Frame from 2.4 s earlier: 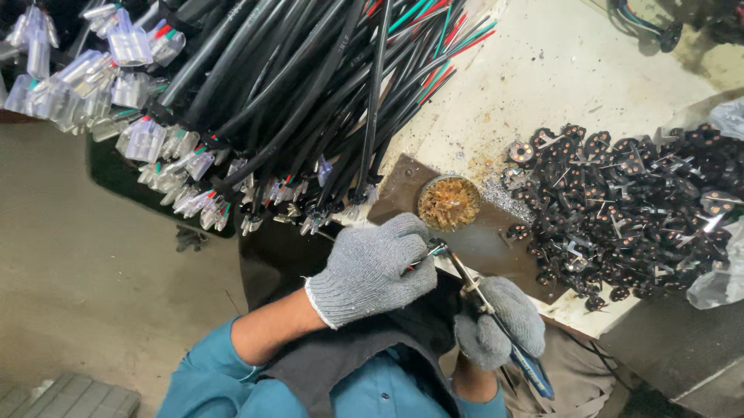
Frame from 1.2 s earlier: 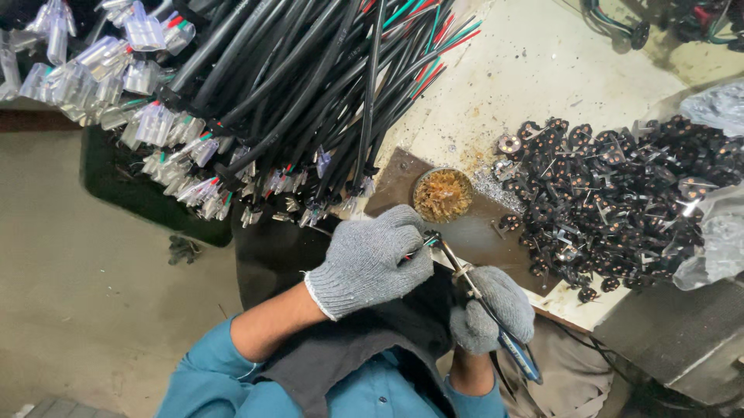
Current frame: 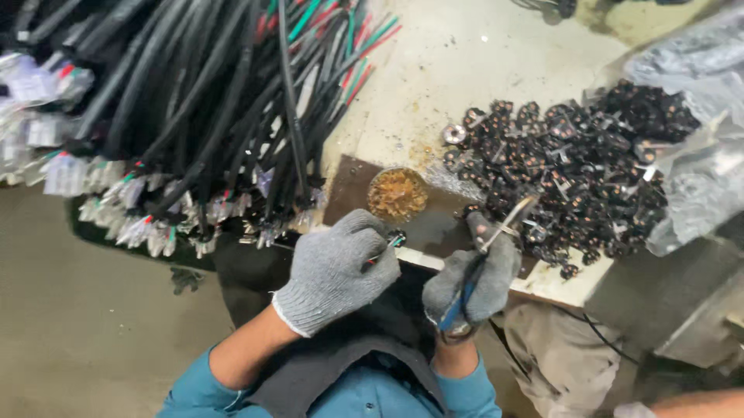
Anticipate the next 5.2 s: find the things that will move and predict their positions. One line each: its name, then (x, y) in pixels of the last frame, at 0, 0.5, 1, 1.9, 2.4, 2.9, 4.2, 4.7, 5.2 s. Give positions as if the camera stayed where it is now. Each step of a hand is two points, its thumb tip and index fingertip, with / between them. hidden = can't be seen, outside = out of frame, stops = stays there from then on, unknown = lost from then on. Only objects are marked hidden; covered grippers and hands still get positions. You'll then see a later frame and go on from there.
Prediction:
blue-handled soldering iron: (477, 265) (530, 320) (478, 290) (430, 287) (516, 315) (507, 302) (471, 276) (434, 277) (429, 262)
black cable with colored wires and clear terminals: (372, 260) (376, 252) (374, 249) (375, 261) (373, 253) (384, 275) (364, 249) (367, 253) (365, 236)
small round black contact disc: (471, 212) (460, 228) stops
left hand: (393, 256)/(379, 253) (397, 254)/(380, 253) (397, 241)/(379, 244) (397, 259)/(380, 257) (394, 254)/(379, 249) (387, 293)/(386, 275) (380, 248)/(370, 248) (376, 255)/(374, 253) (375, 232)/(371, 227)
right hand: (463, 259)/(485, 242) (548, 318)/(548, 280) (498, 284)/(470, 264) (433, 261)/(420, 251) (481, 296)/(469, 265) (439, 286)/(475, 279) (439, 256)/(478, 251) (388, 260)/(416, 243) (387, 242)/(408, 236)

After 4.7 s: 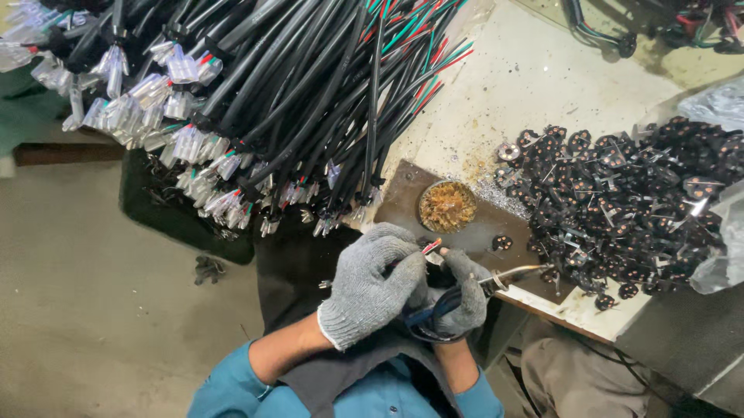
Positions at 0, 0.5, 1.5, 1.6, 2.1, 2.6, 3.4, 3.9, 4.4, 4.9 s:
blue-handled soldering iron: (465, 293) (464, 276) (471, 279) (468, 280) (468, 281) (509, 324) (479, 323) (479, 320) (488, 318) (488, 319)
black cable with colored wires and clear terminals: (409, 258) (411, 241) (417, 250) (417, 247) (421, 251) (422, 250) stops
left hand: (418, 261)/(416, 259) (421, 237)/(417, 233) (422, 256)/(417, 245) (418, 250)/(417, 240) (431, 263)/(418, 250) (430, 258)/(419, 249) (433, 261)/(416, 253) (430, 259)/(418, 246) (433, 260)/(418, 251) (435, 261)/(417, 252)
right hand: (421, 271)/(451, 258) (425, 252)/(446, 248) (440, 251)/(452, 249) (428, 256)/(448, 249) (441, 252)/(452, 257) (494, 302)/(496, 276) (466, 297)/(468, 287) (452, 338)/(458, 314) (473, 303)/(475, 282) (468, 301)/(469, 283)

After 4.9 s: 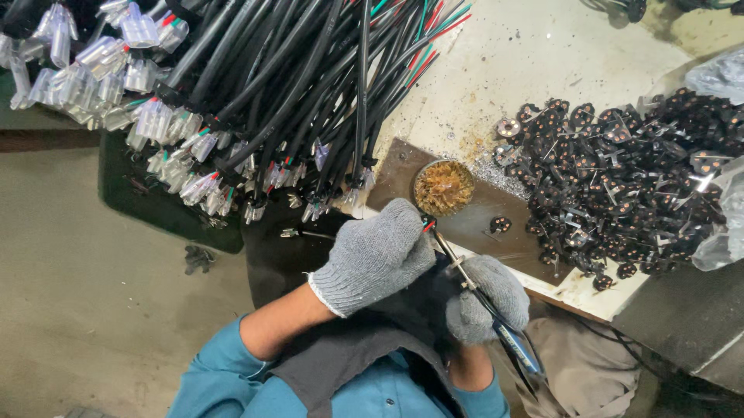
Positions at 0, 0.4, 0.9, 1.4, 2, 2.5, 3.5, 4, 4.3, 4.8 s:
blue-handled soldering iron: (484, 302) (483, 301) (490, 302) (474, 309) (480, 303) (616, 357) (551, 197) (508, 240) (468, 263) (505, 281)
black cable with colored wires and clear terminals: (421, 232) (420, 232) (423, 233) (423, 237) (420, 233) (422, 228) (405, 215) (406, 216) (402, 217) (395, 221)
small round black contact disc: (428, 221) (427, 222) (432, 231) (428, 232) (426, 226) (429, 219) (414, 208) stops
small round black contact disc: hidden hidden hidden hidden hidden hidden hidden hidden (479, 225) (500, 216)
left hand: (430, 244)/(411, 235) (427, 242)/(410, 234) (432, 252)/(414, 240) (432, 259)/(418, 243) (432, 254)/(409, 243) (425, 237)/(411, 229) (410, 221)/(396, 220) (414, 224)/(400, 222) (408, 223)/(396, 222) (408, 219)/(400, 215)
right hand: (464, 284)/(464, 265) (466, 279)/(463, 264) (476, 293)/(473, 270) (455, 284)/(461, 274) (461, 284)/(465, 269) (575, 351)/(592, 316) (522, 198)/(550, 176) (486, 230)/(498, 220) (454, 239)/(471, 219) (472, 256)/(506, 260)

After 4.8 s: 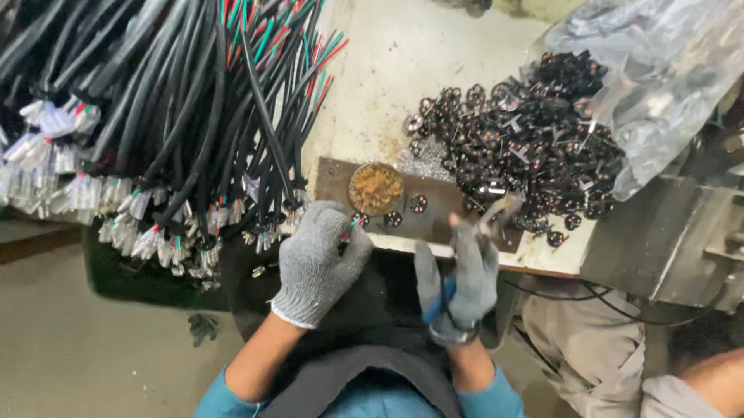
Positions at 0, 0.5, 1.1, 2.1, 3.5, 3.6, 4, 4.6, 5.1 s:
blue-handled soldering iron: (463, 261) (464, 256) (448, 247) (434, 219) (443, 265) (484, 255) (458, 260) (448, 261) (455, 261)
black cable with colored wires and clear terminals: (346, 233) (352, 229) (359, 225) hidden hidden hidden hidden hidden hidden
black cable with colored wires and clear terminals: hidden hidden hidden hidden (366, 272) (377, 263) (393, 266) (394, 261) (398, 279)
left hand: (359, 228)/(349, 226) (360, 226)/(351, 222) (367, 231)/(354, 230) outside (372, 281)/(374, 265) (386, 274)/(385, 263) (392, 268)/(389, 258) (389, 266)/(391, 268) (394, 268)/(395, 281)
right hand: (429, 247)/(456, 241) (447, 235)/(456, 227) (432, 229)/(439, 217) (430, 205)/(437, 189) (410, 262)/(434, 238) (431, 253)/(463, 234) (415, 260)/(445, 227) (408, 264)/(436, 229) (410, 272)/(446, 228)

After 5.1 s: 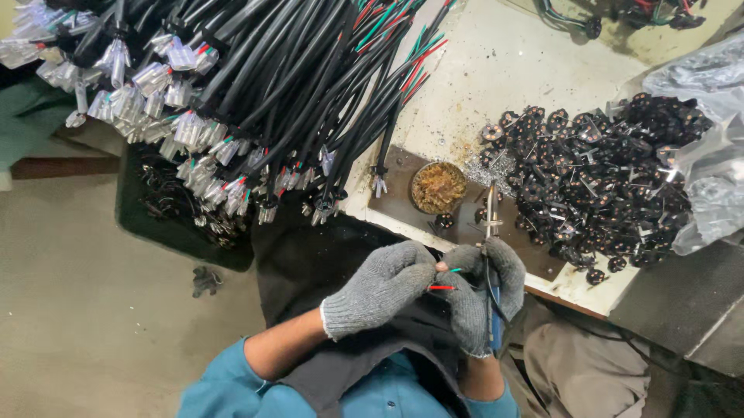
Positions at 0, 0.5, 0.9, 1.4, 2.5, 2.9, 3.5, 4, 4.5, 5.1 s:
blue-handled soldering iron: (492, 276) (492, 280) (495, 284) (530, 275) (494, 312) (463, 314) (507, 304) (494, 313) (480, 305) (488, 305)
black cable with colored wires and clear terminals: (430, 281) (416, 294) (425, 289) (417, 282) (418, 253) (412, 258) (414, 257) (416, 264) (416, 257) (414, 254)
left hand: (430, 270)/(427, 282) (410, 283)/(416, 290) (428, 281)/(425, 276) (418, 278)/(415, 274) (429, 253)/(420, 245) (427, 259)/(419, 246) (432, 253)/(421, 246) (432, 260)/(422, 248) (436, 250)/(425, 242) (434, 250)/(421, 242)
right hand: (443, 277)/(489, 243) (446, 280)/(492, 249) (447, 272)/(492, 247) (477, 263)/(529, 247) (476, 293)/(481, 276) (452, 299)/(456, 293) (498, 295)/(488, 274) (466, 280)/(481, 284) (468, 278)/(468, 273) (475, 282)/(470, 269)

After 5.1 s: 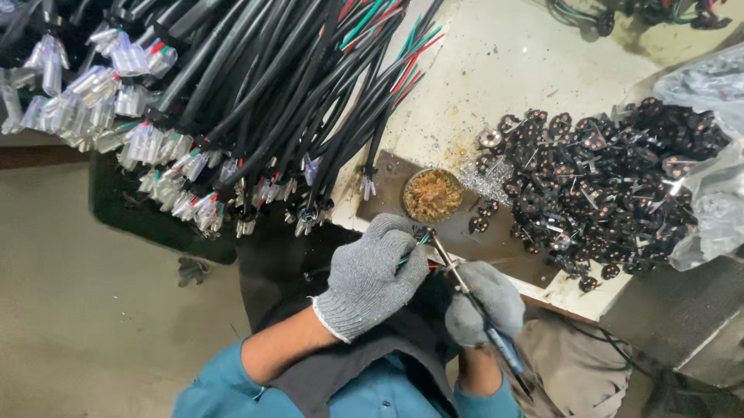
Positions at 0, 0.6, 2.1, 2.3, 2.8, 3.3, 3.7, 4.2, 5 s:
blue-handled soldering iron: (479, 309) (525, 282) (605, 372) (534, 306) (509, 286) (540, 328) (442, 294) (516, 311) (485, 295)
black cable with colored wires and clear terminals: (405, 259) (407, 256) (409, 256) (406, 259) (404, 258) (402, 259) (398, 264) (393, 262) (419, 279)
small round black contact disc: (423, 233) (423, 234) (422, 234) (425, 235) (428, 234) (423, 240) (424, 242) (426, 245) (434, 274)
left hand: (425, 254)/(412, 247) (426, 250)/(413, 247) (428, 252)/(413, 248) (428, 250)/(413, 245) (422, 251)/(410, 248) (423, 254)/(408, 251) (416, 262)/(405, 256) (414, 273)/(408, 245) (418, 304)/(414, 287)
right hand: (467, 285)/(461, 271) (545, 289)/(556, 272) (568, 313)/(548, 283) (547, 290)/(552, 260) (511, 281)/(538, 253) (524, 290)/(500, 268) (457, 277)/(451, 261) (473, 293)/(479, 275) (441, 289)/(487, 267)

